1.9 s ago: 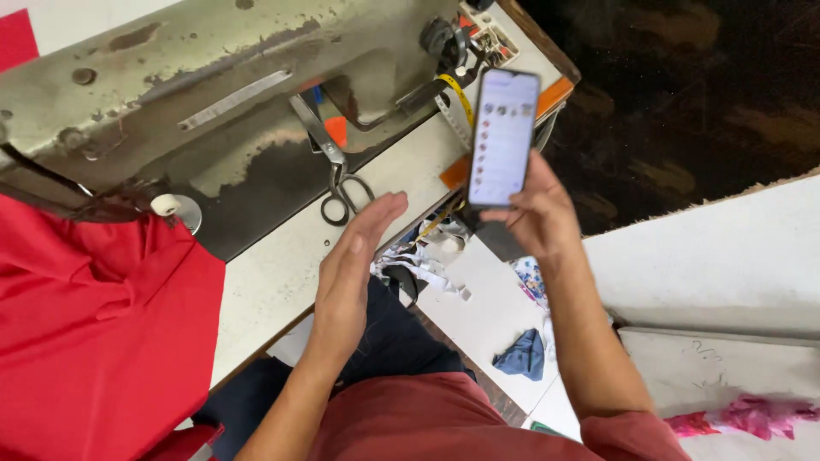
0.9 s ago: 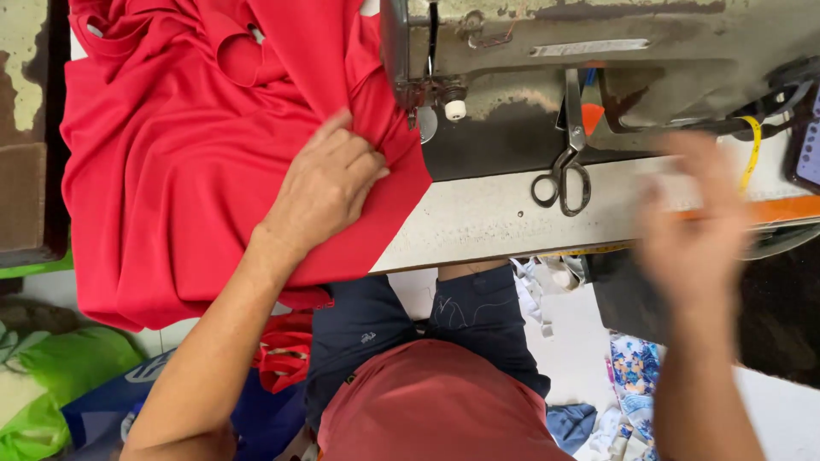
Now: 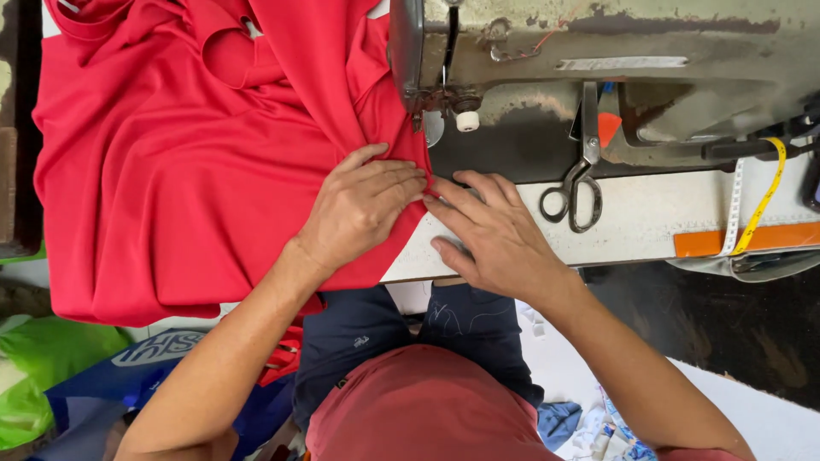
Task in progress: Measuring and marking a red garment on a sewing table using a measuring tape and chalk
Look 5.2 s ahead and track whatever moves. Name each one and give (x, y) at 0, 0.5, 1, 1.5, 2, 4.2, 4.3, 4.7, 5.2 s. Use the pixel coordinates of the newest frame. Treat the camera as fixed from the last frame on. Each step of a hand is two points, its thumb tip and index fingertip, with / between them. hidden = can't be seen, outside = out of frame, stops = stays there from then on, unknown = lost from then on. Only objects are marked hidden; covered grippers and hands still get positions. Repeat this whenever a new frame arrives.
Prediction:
red garment: (218, 154) (219, 139) (219, 140) (222, 140) (223, 140) (205, 116) (218, 108) (143, 137) (133, 157)
metal tailor scissors: (583, 164) (583, 164) (583, 164) (583, 164) (583, 164) (583, 164) (583, 164) (585, 164) (489, 227)
left hand: (420, 192)/(422, 186) (420, 180)/(420, 174) (421, 171)/(417, 169) (422, 167)/(415, 167) (413, 197)/(417, 165) (377, 138)/(383, 84) (365, 116)/(372, 60) (304, 139)/(290, 86) (303, 182)/(288, 135)
right hand: (434, 239)/(426, 202) (426, 235)/(420, 191) (424, 231)/(421, 182) (424, 227)/(420, 178) (422, 230)/(418, 174) unknown

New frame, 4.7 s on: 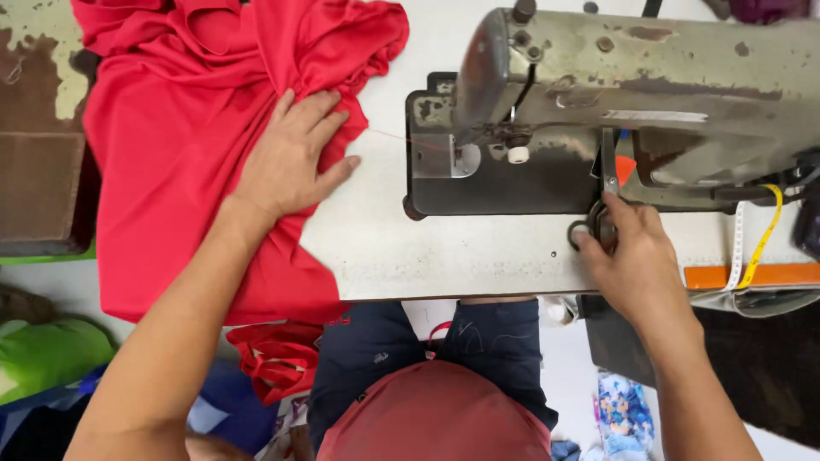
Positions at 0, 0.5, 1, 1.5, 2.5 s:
red garment: (224, 147) (228, 156) (248, 162) (269, 160) (252, 278)
metal tailor scissors: (605, 199) (525, 247) (497, 244) (597, 217) (597, 217)
left hand: (355, 160)/(347, 113) (352, 198)/(342, 156) (377, 256)/(368, 209) (401, 309)/(341, 263) (135, 301)/(110, 291)
right hand: (582, 236)/(607, 193) (582, 276)/(534, 263) (501, 296)/(508, 242) (436, 249)/(367, 227) (446, 361)/(450, 367)

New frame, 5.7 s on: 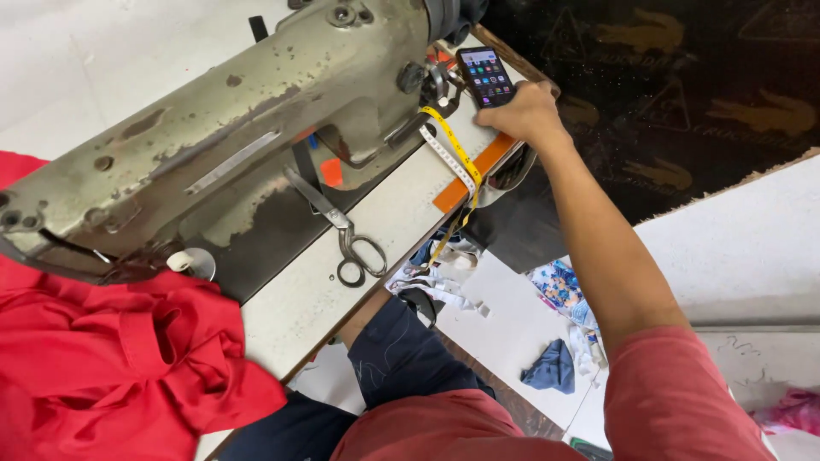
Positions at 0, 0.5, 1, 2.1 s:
black smartphone: (486, 78) (486, 258) (476, 290) (479, 282)
right hand: (475, 116)/(515, 96) (467, 298)/(514, 259) (500, 304)/(485, 292) (488, 288)/(483, 287)

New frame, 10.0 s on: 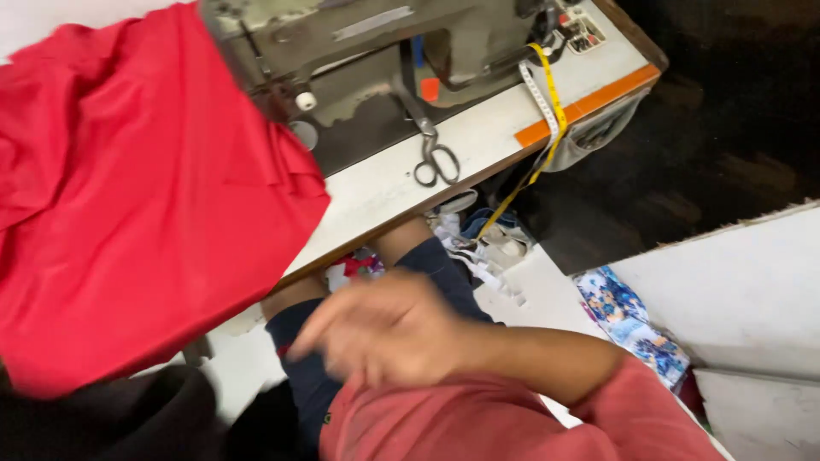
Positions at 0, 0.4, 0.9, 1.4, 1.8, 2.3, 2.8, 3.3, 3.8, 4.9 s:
black garment: (141, 416) (443, 207) (425, 208) (406, 224) (394, 224) (396, 228) (387, 241) (383, 244) (491, 228) (421, 242)
yellow measuring tape: (548, 109) (548, 109) (548, 109) (548, 109) (548, 109) (548, 109) (548, 109) (548, 109) (548, 109) (535, 136)
left hand: (202, 393)/(158, 329) (486, 164)/(473, 121) (496, 181)/(506, 157) (463, 179)/(459, 161) (500, 207)/(481, 191) (491, 207)/(489, 199) (469, 227)/(463, 223) (447, 216)/(441, 208) (587, 189)/(583, 191) (415, 221)/(422, 221)
right hand: (323, 331)/(301, 342) (501, 206)/(494, 211) (511, 193)/(499, 180) (504, 203)/(494, 189) (495, 218)/(492, 196) (497, 214)/(494, 206) (488, 226)/(492, 217) (506, 222)/(497, 212) (593, 172)/(595, 189) (475, 188)/(474, 185)

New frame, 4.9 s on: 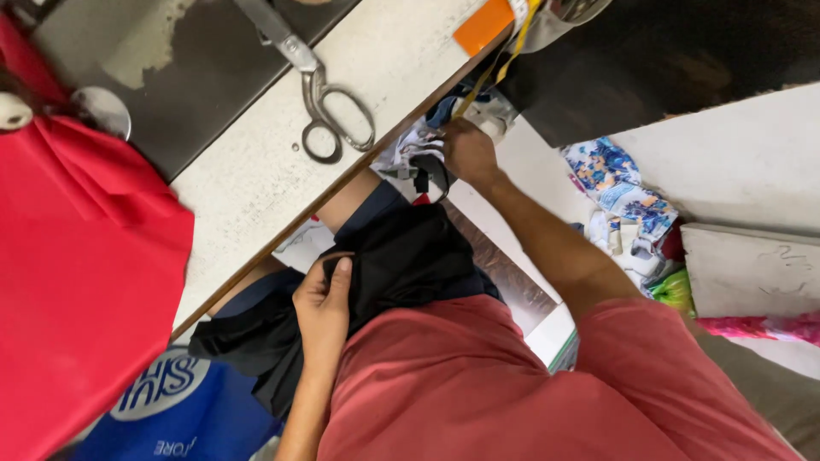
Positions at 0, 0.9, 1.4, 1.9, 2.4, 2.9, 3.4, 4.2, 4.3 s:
black garment: (352, 288) (319, 305) (319, 305) (321, 305) (275, 332) (276, 332) (276, 327) (257, 344) (248, 352)
yellow measuring tape: (493, 70) (460, 197) (384, 322) (382, 256) (336, 281) (326, 285) (325, 289) (315, 305) (310, 314)
left hand: (342, 259)/(352, 255) (338, 297)/(343, 294) (393, 318)/(393, 319) (333, 244)/(332, 244) (337, 272)/(339, 256) (324, 283)/(327, 272) (321, 285)/(324, 274) (312, 300)/(316, 287) (304, 303)/(311, 290)
right hand: (441, 143)/(440, 138) (619, 96)/(614, 114) (407, 321)/(388, 306) (402, 263)/(390, 260) (368, 275)/(361, 278) (352, 278)/(342, 263) (355, 282)/(344, 270) (352, 299)/(338, 287) (348, 308)/(334, 293)

